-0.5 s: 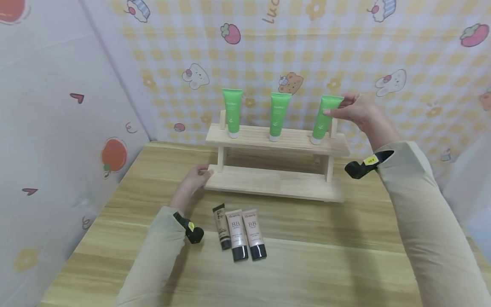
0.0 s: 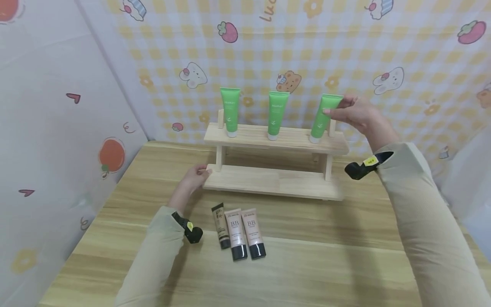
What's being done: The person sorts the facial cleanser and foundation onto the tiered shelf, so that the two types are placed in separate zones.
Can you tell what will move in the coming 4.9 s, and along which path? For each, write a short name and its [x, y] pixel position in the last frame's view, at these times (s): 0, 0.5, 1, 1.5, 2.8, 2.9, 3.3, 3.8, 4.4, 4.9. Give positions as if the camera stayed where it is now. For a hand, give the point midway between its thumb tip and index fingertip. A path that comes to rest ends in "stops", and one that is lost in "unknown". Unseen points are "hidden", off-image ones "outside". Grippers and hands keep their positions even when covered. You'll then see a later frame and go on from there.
right hand: [322, 107] [321, 115] [329, 124] [309, 152] [266, 198] [263, 203] [255, 211] [246, 219] stops

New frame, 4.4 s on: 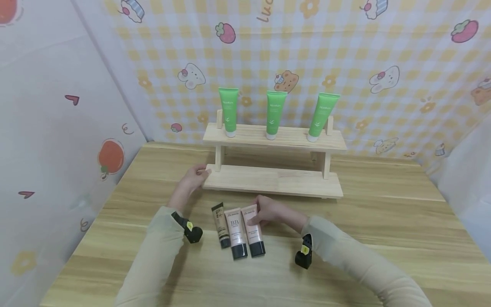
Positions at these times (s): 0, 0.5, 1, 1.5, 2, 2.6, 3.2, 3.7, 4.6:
pink BB cream tube with black cap: [253, 230] [253, 230] [254, 224] [253, 213] [250, 201] [242, 184] [235, 171] [231, 161] [229, 162]
right hand: [247, 218] [245, 220] [246, 214] [245, 204] [243, 192] [236, 177] [228, 163] [225, 153] [222, 156]

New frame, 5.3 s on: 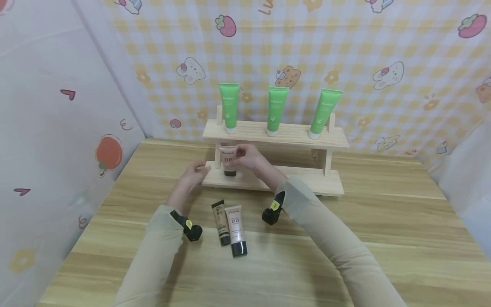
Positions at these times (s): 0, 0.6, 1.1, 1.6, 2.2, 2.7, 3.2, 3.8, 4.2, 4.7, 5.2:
pink BB cream tube with black cap: [236, 230] [236, 230] [236, 230] [236, 230] [236, 230] [236, 230] [236, 231] [240, 229] [243, 225] [249, 220] [257, 211]
right hand: [225, 161] [225, 160] [232, 163] [233, 195] [232, 211] [231, 218] [230, 217] [232, 217] [236, 213] [242, 207] [251, 199]

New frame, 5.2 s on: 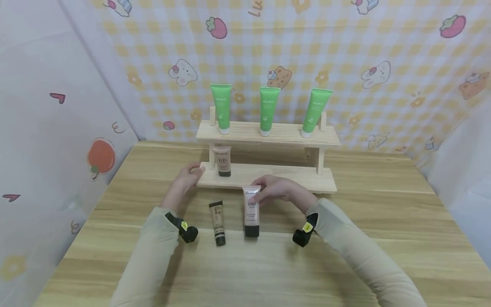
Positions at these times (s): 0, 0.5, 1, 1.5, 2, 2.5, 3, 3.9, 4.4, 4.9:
pink BB cream tube with black cap: [252, 211] [256, 201] [263, 183] [268, 169] [268, 158] stops
right hand: [246, 199] [251, 189] [260, 171] [264, 158] [264, 149] [262, 152] [264, 157] [270, 156] [265, 187] [242, 194]

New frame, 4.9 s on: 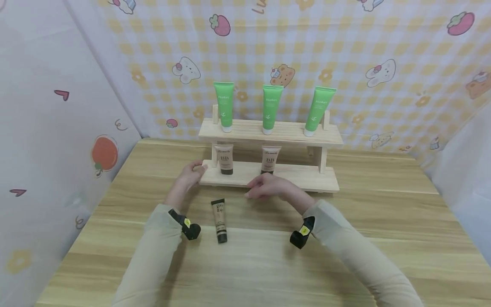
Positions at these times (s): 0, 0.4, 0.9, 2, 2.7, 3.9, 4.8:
slim beige and black foundation tube: [219, 221] [219, 221] [220, 221] [230, 219] [237, 217] [267, 213] [294, 194]
right hand: [244, 192] [233, 199] [217, 205] [222, 211] [229, 209] [259, 203] [290, 187]

